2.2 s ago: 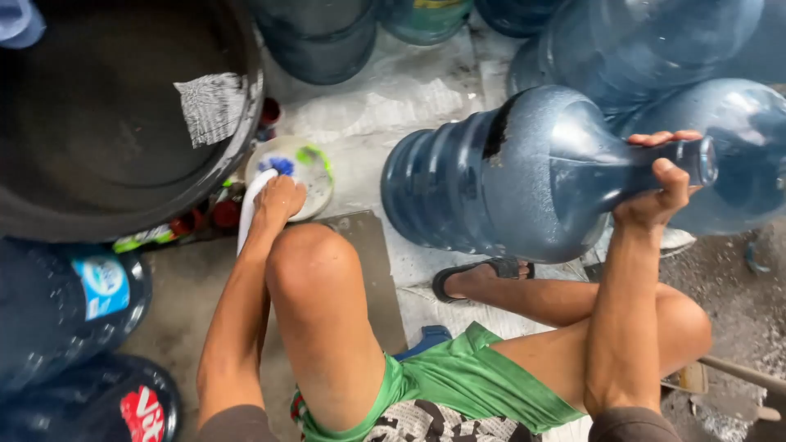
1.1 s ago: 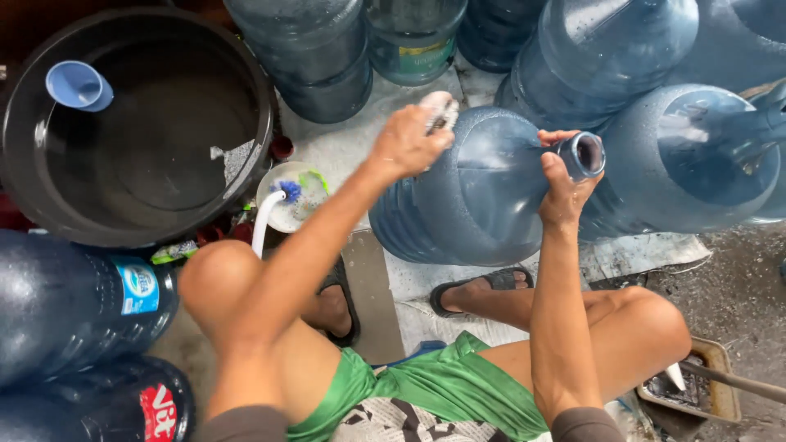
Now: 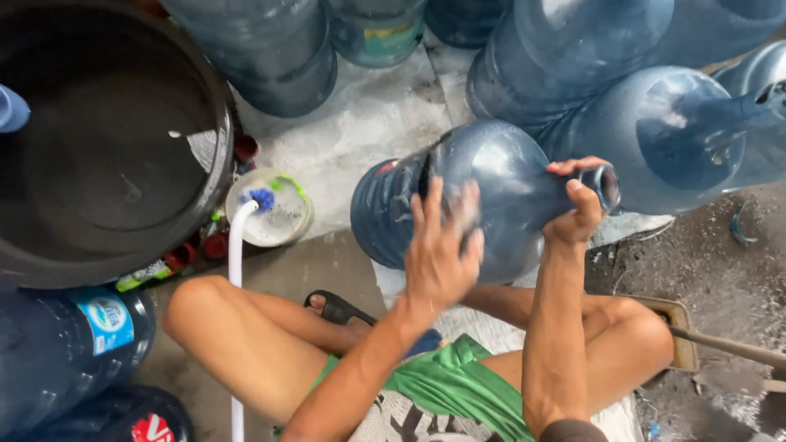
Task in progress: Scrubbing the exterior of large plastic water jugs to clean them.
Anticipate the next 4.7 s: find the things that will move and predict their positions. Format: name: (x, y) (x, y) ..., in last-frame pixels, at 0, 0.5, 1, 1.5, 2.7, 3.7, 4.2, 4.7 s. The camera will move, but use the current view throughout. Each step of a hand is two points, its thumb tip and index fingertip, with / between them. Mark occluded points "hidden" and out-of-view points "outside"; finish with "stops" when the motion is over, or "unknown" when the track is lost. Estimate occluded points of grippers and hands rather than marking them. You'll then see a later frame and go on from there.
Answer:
large blue water jug with red Vit label: (464, 200) (456, 213) (464, 216) (466, 214) (456, 210) (456, 215) (450, 215) (444, 210)
small soapy scouring pad: (459, 215) (484, 218) (431, 146) (430, 157) (429, 265) (433, 152) (439, 125) (465, 211)
left hand: (478, 232)/(475, 185) (494, 229)/(501, 194) (446, 155)/(434, 118) (441, 163)/(421, 122) (450, 273)/(423, 236) (449, 172)/(434, 123) (449, 151)/(448, 102) (480, 231)/(490, 180)
right hand: (571, 189)/(578, 169) (546, 198)/(558, 179) (555, 209)/(570, 190) (575, 198)/(586, 178) (567, 183)/(590, 188) (549, 193)/(572, 178) (519, 175)/(539, 165) (509, 161)/(530, 151)

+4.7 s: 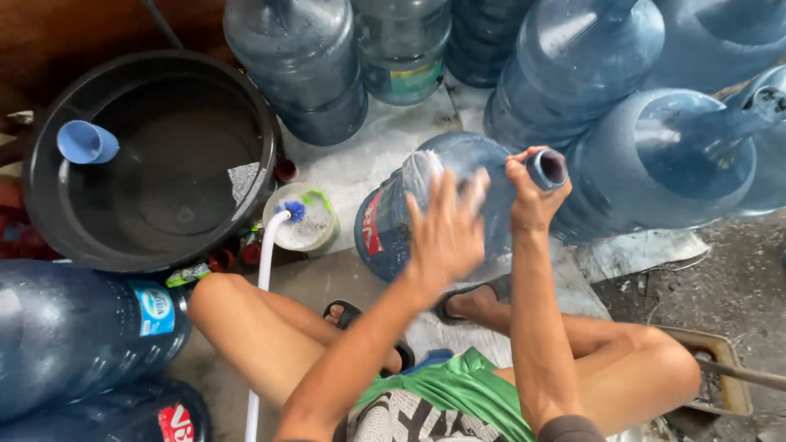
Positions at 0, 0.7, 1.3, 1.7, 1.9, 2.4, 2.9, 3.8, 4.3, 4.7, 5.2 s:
large blue water jug with red Vit label: (448, 206) (447, 218) (447, 203) (440, 206) (441, 191) (427, 203) (413, 220) (457, 212) (453, 220) (438, 227) (432, 217)
small soapy scouring pad: (464, 203) (393, 199) (416, 142) (421, 134) (442, 228) (435, 175) (419, 147) (433, 210) (432, 215) (433, 161) (456, 217)
left hand: (479, 223)/(486, 173) (403, 207)/(386, 177) (427, 151)/(411, 120) (431, 145)/(423, 109) (452, 243)/(459, 211) (442, 185)/(448, 156) (432, 170)/(427, 128) (451, 225)/(435, 183) (444, 232)/(432, 183) (439, 180)/(438, 142) (457, 237)/(472, 196)
right hand: (507, 161)/(527, 152) (534, 190)/(566, 180) (540, 172)/(562, 171) (527, 184)/(546, 177) (527, 167)/(550, 164) (496, 175)/(523, 173) (478, 193)/(495, 184) (578, 194)/(592, 184) (575, 204)/(585, 194) (545, 204)/(556, 192) (531, 190)/(542, 183)

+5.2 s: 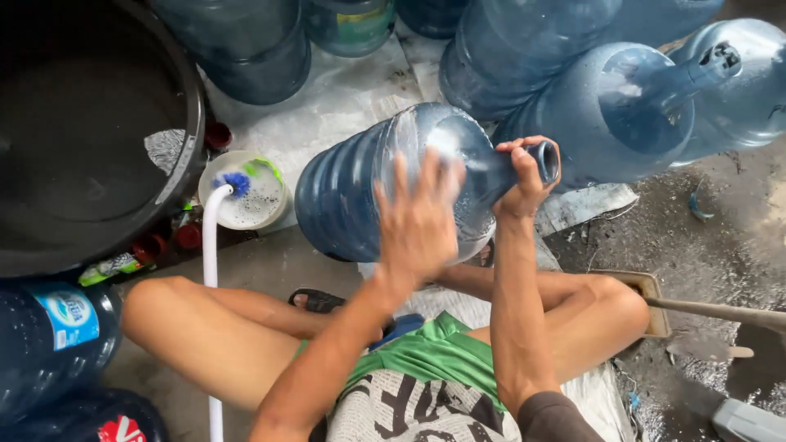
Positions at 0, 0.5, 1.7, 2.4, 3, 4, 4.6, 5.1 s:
large blue water jug with red Vit label: (411, 184) (407, 179) (420, 196) (403, 188) (387, 186) (404, 189) (377, 154) (397, 147)
small soapy scouring pad: (442, 184) (440, 231) (385, 166) (396, 106) (398, 180) (412, 193) (375, 188) (382, 161)
left hand: (443, 205)/(460, 160) (439, 259)/(468, 217) (399, 183)/(381, 138) (417, 129)/(408, 97) (414, 205)/(406, 155) (421, 221)/(437, 173) (390, 209)/(385, 172) (400, 184)/(397, 139)
right hand: (517, 151)/(526, 144) (503, 157)/(516, 147) (530, 149)/(542, 147) (479, 139)/(502, 139) (428, 150)/(458, 130) (476, 158)/(498, 150) (362, 143)/(397, 107) (400, 111)/(430, 76)

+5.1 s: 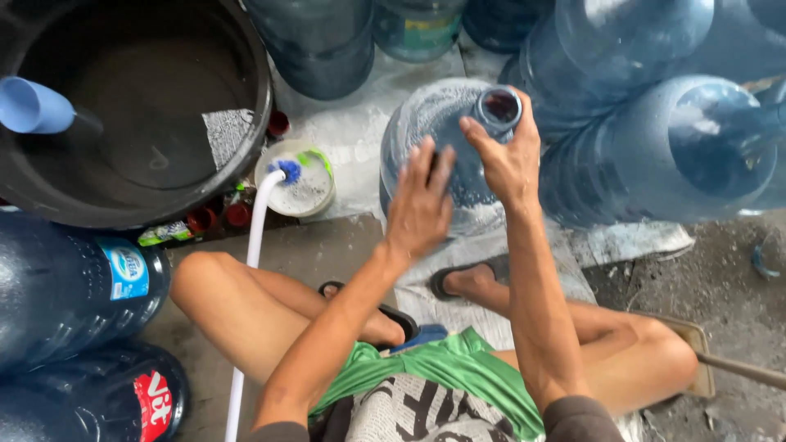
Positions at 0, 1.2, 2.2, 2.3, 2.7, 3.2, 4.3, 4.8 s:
large blue water jug with red Vit label: (452, 157) (444, 174) (444, 174) (444, 174) (444, 174) (444, 174) (479, 193) (494, 207)
small soapy scouring pad: (434, 169) (411, 181) (413, 195) (413, 194) (408, 195) (351, 194) (336, 184) (371, 173)
left hand: (448, 195)/(452, 150) (460, 234)/(418, 174) (438, 211)/(407, 173) (438, 210)/(405, 171) (434, 210)/(400, 172) (372, 206)/(333, 178) (342, 186)/(341, 159) (381, 185)/(360, 156)
right hand: (460, 123)/(495, 91) (351, 195)/(348, 187) (505, 266)/(501, 256) (492, 269)/(488, 259) (493, 259)/(488, 248) (515, 153)/(572, 123) (634, 151)/(629, 158) (651, 200)/(645, 202)

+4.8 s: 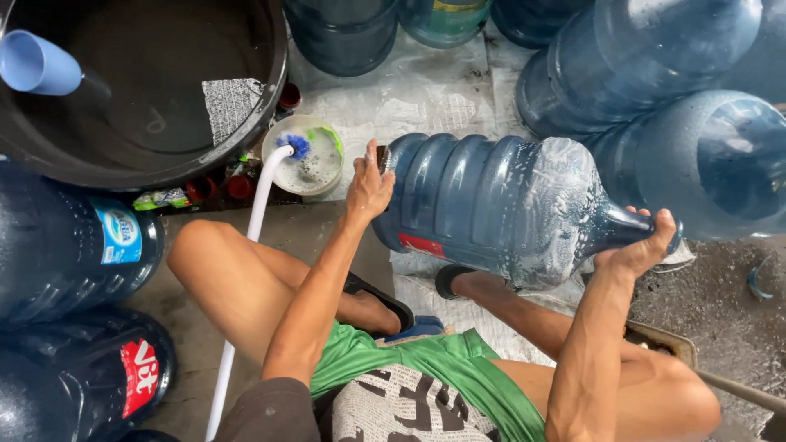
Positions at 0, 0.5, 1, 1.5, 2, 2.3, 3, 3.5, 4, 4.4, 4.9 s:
large blue water jug with red Vit label: (506, 206) (510, 212) (496, 213) (497, 216) (504, 208) (506, 203) (504, 197) (503, 194) (506, 231) (521, 225) (522, 223)
small soapy scouring pad: (381, 158) (383, 163) (393, 173) (403, 173) (481, 212) (486, 191) (433, 161) (410, 169) (408, 192) (427, 191) (403, 170)
left hand: (390, 172)/(371, 140) (388, 173)/(372, 141) (407, 193)/(373, 155) (435, 184)/(384, 148) (506, 236)/(473, 170) (515, 213)/(485, 147) (444, 162)/(410, 137) (430, 164)/(392, 150) (428, 192)/(402, 177) (442, 196)/(411, 175) (409, 187)/(400, 153)
right hand: (667, 214)/(659, 216) (668, 231)/(656, 234) (657, 251)/(638, 255) (641, 258)/(623, 251) (638, 258)/(630, 262) (639, 254)/(627, 256) (640, 250)/(628, 253) (637, 249)/(623, 253) (654, 272)/(635, 272) (657, 271)/(636, 254) (641, 268)/(631, 263)

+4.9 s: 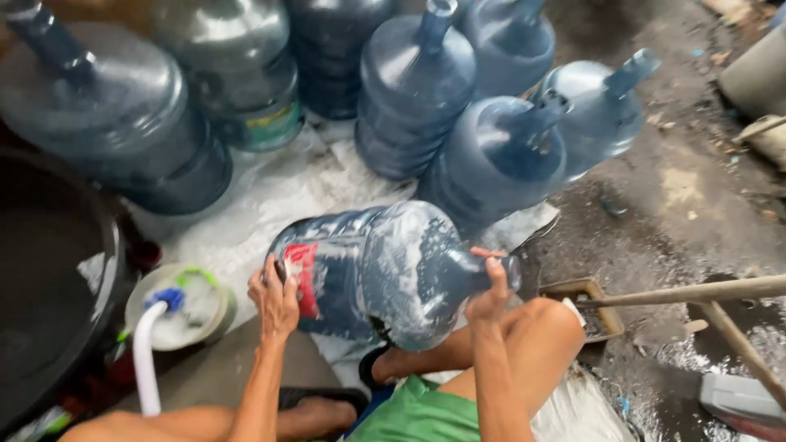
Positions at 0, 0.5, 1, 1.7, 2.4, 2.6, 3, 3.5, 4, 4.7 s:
small soapy scouring pad: (280, 271) (315, 264) (353, 256) (348, 270) (296, 295) (307, 325) (316, 304) (286, 302) (286, 338) (314, 297)
left hand: (293, 282)/(270, 258) (312, 263)/(295, 242) (353, 263)/(338, 233) (350, 277)/(329, 254) (283, 286)/(271, 273) (309, 292)/(298, 296) (323, 294)/(320, 294) (285, 290)/(290, 296) (293, 303)/(292, 305) (319, 286)/(321, 290)
right hand: (492, 257)/(485, 256) (501, 255)/(488, 255) (499, 256)/(488, 250) (495, 241)/(482, 236) (500, 242)/(483, 239) (498, 241)/(481, 237) (498, 244)/(482, 240) (501, 248)/(488, 246) stops

